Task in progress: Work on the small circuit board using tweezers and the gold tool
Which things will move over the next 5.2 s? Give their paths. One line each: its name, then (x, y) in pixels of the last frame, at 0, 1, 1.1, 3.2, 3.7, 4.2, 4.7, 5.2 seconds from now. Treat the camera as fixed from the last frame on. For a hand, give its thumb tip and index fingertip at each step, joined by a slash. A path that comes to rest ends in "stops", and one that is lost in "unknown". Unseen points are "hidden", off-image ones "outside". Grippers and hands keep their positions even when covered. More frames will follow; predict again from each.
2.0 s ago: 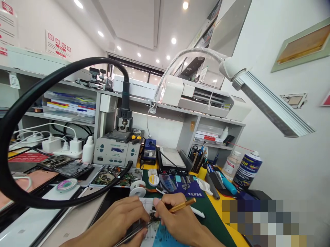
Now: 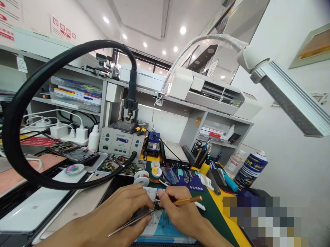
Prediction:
right hand: (159, 190)/(163, 210) (159, 190)/(162, 210) (159, 190)/(162, 210) (158, 193)/(168, 210) (158, 193)/(170, 209) (158, 193)/(168, 209) (158, 193)/(169, 209) (158, 193)/(170, 208)

